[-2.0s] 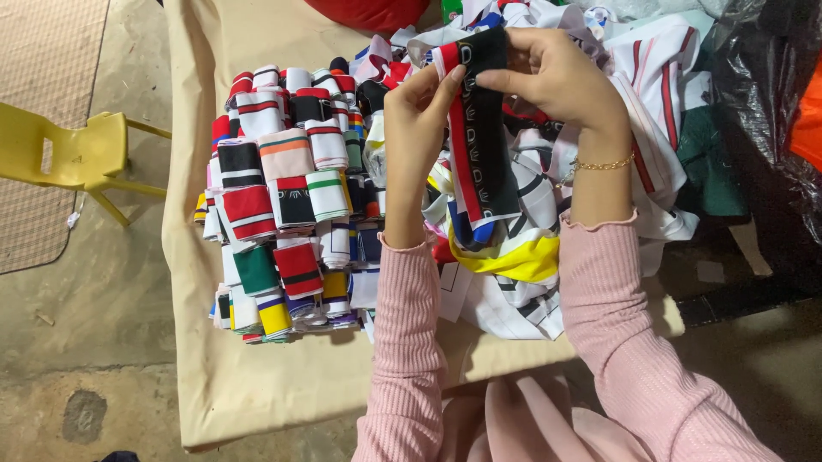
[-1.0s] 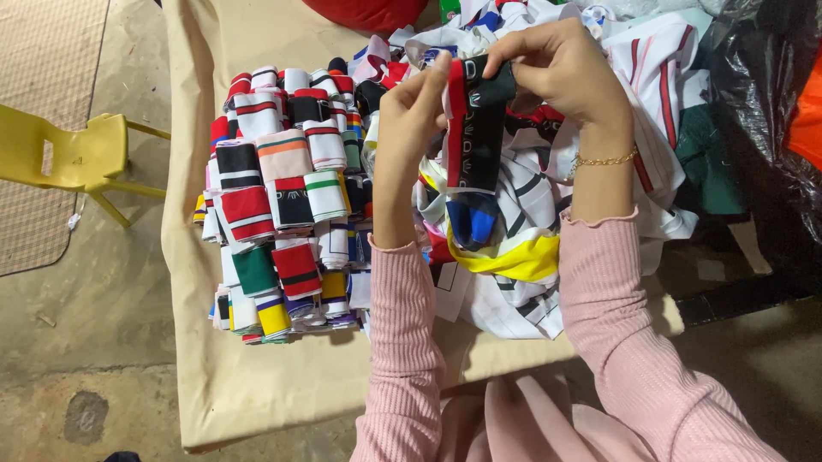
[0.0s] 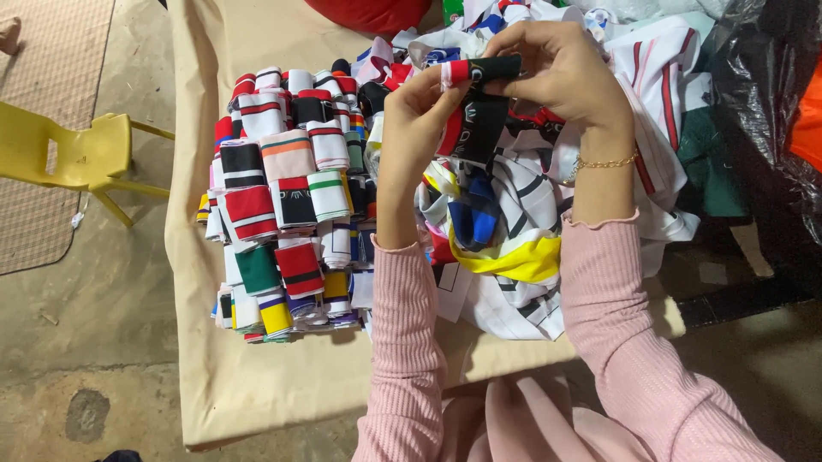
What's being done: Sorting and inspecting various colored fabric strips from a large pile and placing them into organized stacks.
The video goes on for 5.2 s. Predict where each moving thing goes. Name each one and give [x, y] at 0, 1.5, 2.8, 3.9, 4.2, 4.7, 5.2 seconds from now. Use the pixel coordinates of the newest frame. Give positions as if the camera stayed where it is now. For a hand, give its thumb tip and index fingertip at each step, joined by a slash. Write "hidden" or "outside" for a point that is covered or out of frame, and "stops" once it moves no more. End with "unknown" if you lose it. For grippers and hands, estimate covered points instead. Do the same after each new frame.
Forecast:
black and red lettered fabric strip: [475, 105] [480, 93] [480, 90] [474, 83] [459, 70] [455, 81] [365, 63]
left hand: [464, 86]/[466, 63] [441, 80]/[445, 55] [434, 71]/[451, 48] [468, 84]/[471, 69] [454, 75]/[456, 66] [449, 69]/[440, 59] [413, 77]/[394, 50]
right hand: [488, 86]/[485, 57] [486, 74]/[480, 55] [490, 91]/[488, 72] [482, 49]/[475, 23] [465, 76]/[499, 90] [462, 80]/[463, 48] [380, 50]/[372, 38]

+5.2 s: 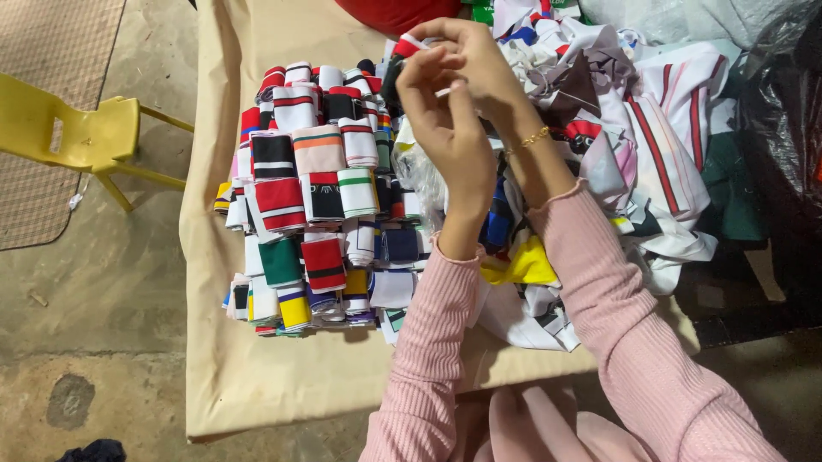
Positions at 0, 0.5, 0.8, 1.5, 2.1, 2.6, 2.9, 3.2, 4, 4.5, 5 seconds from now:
black and red lettered fabric strip: [402, 64] [261, 86] [267, 118] [269, 130] [265, 124] stops
black and red lettered fabric strip: [577, 132] [577, 132] [577, 132] [577, 132] [577, 132] [561, 136] [541, 141] [524, 152] [547, 155] [527, 189] hidden
tangled bunch of white fabric strips: hidden [510, 74] [510, 74] [510, 74] [510, 74] [510, 74] [510, 74] [487, 116] [616, 88] [621, 101] [593, 121]
dark brown fabric strip: [572, 87] [572, 87] [572, 87] [572, 87] [572, 87] hidden hidden hidden hidden [566, 120] [463, 104]
left hand: [455, 81]/[440, 53] [438, 91]/[420, 65] [413, 100]/[388, 68] [415, 103]/[389, 74] [404, 91]/[387, 61] [494, 151]/[497, 145] [486, 167]/[473, 173] [488, 170]/[480, 180] [511, 159]/[530, 126] [544, 138]/[549, 122] [459, 104]/[438, 54]
right hand: [416, 52]/[409, 40] [250, 66]/[244, 56] [268, 102]/[260, 115] [265, 135]/[288, 140] [366, 57]/[365, 68] [522, 129]/[561, 139] [513, 67]/[507, 52] [487, 109]/[509, 131] [620, 74]/[636, 99] [604, 53]/[590, 70] [612, 41]/[609, 54]

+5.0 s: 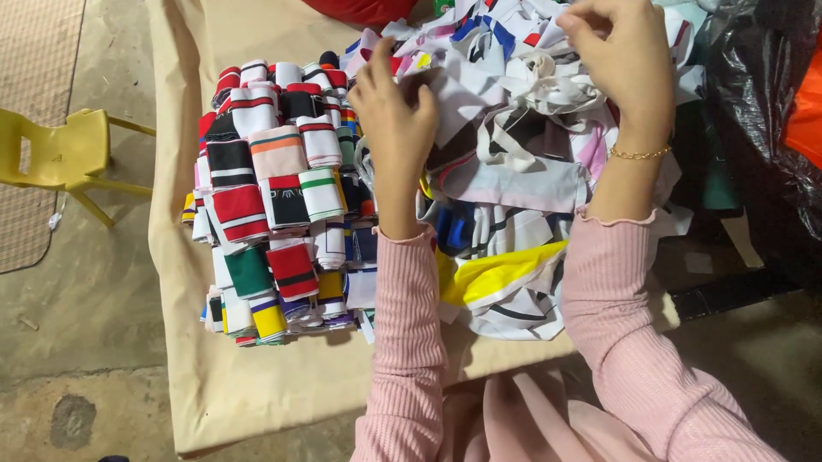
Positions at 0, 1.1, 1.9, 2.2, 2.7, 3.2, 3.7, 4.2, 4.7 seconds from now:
tangled bunch of white fabric strips: [539, 100] [520, 109] [523, 114] [526, 104] [501, 125] [478, 114] [504, 126] [472, 100] hidden
blue and white striped fabric strip: [484, 36] [484, 36] [484, 36] [484, 36] [484, 36] [459, 58] [530, 53] [514, 125] hidden
dark brown fabric strip: [417, 92] [411, 112] [411, 112] [411, 112] [411, 112] [411, 112] [412, 107] [412, 102] [425, 93]
left hand: [419, 92]/[392, 43] [469, 153]/[453, 163] [466, 186]/[457, 180] [437, 125]/[426, 128] [444, 172]/[429, 178] [491, 183]/[452, 170] [482, 95]/[440, 69] [439, 139]/[460, 122] [474, 132]/[433, 97]
right hand: [564, 17]/[563, 30] [513, 62]/[500, 59] [519, 49]/[536, 74] [528, 33]/[536, 75] [521, 108]/[528, 100] [485, 70]/[489, 63] outside [523, 106]/[523, 58] [500, 138]/[478, 138]

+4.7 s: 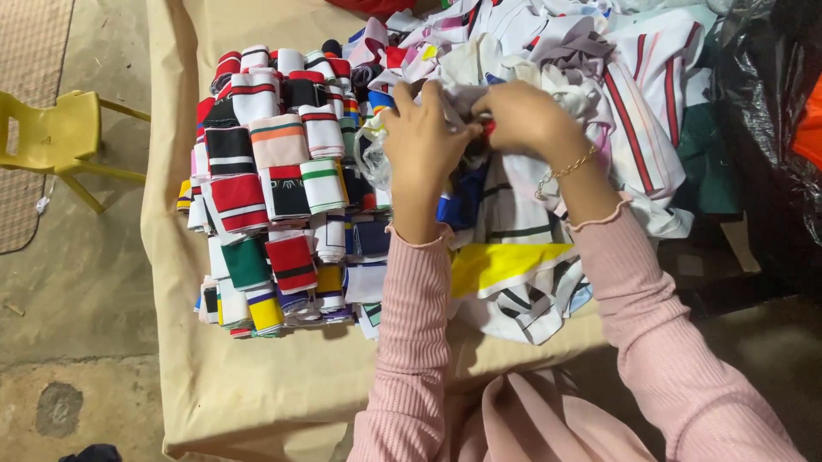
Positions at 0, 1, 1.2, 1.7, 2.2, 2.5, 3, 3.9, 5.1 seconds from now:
yellow fabric strip with white edge: [503, 264] [499, 254] [496, 253] [507, 227] [490, 203] [490, 205] [496, 203] [507, 194] [503, 217]
blue and navy fabric strip: [461, 200] [486, 125] [487, 138] [502, 93] [574, 59] stops
red and pale pink fabric strip: hidden hidden hidden [457, 226] [452, 223] [453, 211] [464, 209] [471, 164] [476, 140]
clear plastic bag: [371, 157] [371, 157] [371, 157] [399, 133] [425, 111] [427, 103] [427, 103] [427, 103] [382, 152]
dark brown fabric strip: [423, 90] [454, 69] stops
left hand: [477, 127]/[437, 90] [490, 106]/[486, 87] [489, 186]/[467, 134] [477, 79]/[479, 81] [487, 169]/[458, 182] [469, 196]/[478, 185] [466, 201]/[467, 121] [488, 126]/[465, 132] [474, 96]/[470, 92]
right hand: [502, 133]/[480, 133] [527, 115]/[482, 81] [539, 117]/[491, 112] [496, 200]/[462, 175] [476, 158]/[461, 129] [476, 161]/[463, 120] [473, 160]/[473, 122] [492, 136]/[503, 131] [490, 148]/[501, 140]

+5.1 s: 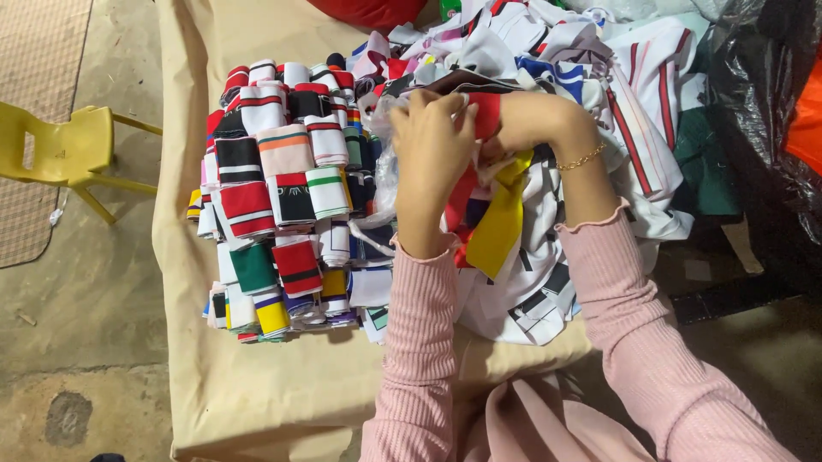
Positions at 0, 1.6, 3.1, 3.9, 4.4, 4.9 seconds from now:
yellow fabric strip with white edge: [500, 221] [448, 232] stops
red and pale pink fabric strip: [473, 148] [491, 174] [465, 130] [486, 102] [516, 133] [504, 138]
clear plastic bag: [383, 160] [642, 25] [633, 21] stops
left hand: [471, 106]/[467, 102] [488, 174]/[474, 178] [444, 97]/[444, 122] [479, 99]/[467, 132] [502, 104]/[483, 71] [497, 134]/[499, 145]
right hand: [489, 155]/[499, 148] [500, 63]/[491, 91] [494, 112]/[508, 131] [519, 71]/[493, 73] [546, 78]/[523, 76] [560, 63]/[559, 33]

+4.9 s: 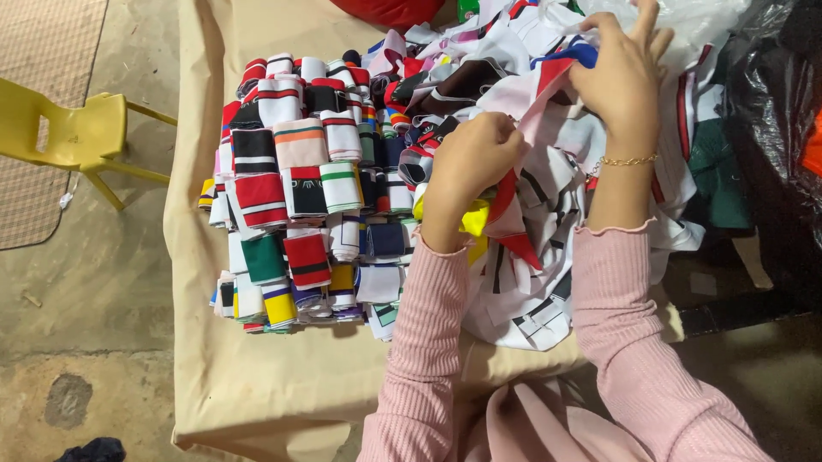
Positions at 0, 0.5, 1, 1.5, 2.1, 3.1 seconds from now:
red and pale pink fabric strip: [520, 141] [515, 145] [512, 139] [509, 138] [489, 160] [478, 166]
clear plastic bag: [668, 28] [632, 54] [622, 44] hidden hidden hidden
left hand: [513, 137]/[514, 148] [520, 159]/[512, 172] [521, 153]/[513, 168] [510, 143]/[507, 162] [459, 58]/[486, 69] [459, 59]/[480, 69]
right hand: [579, 68]/[580, 39] [534, 103]/[561, 107] [565, 103]/[565, 114] [557, 107]/[543, 101] [586, 70]/[569, 83] [584, 112]/[573, 114]

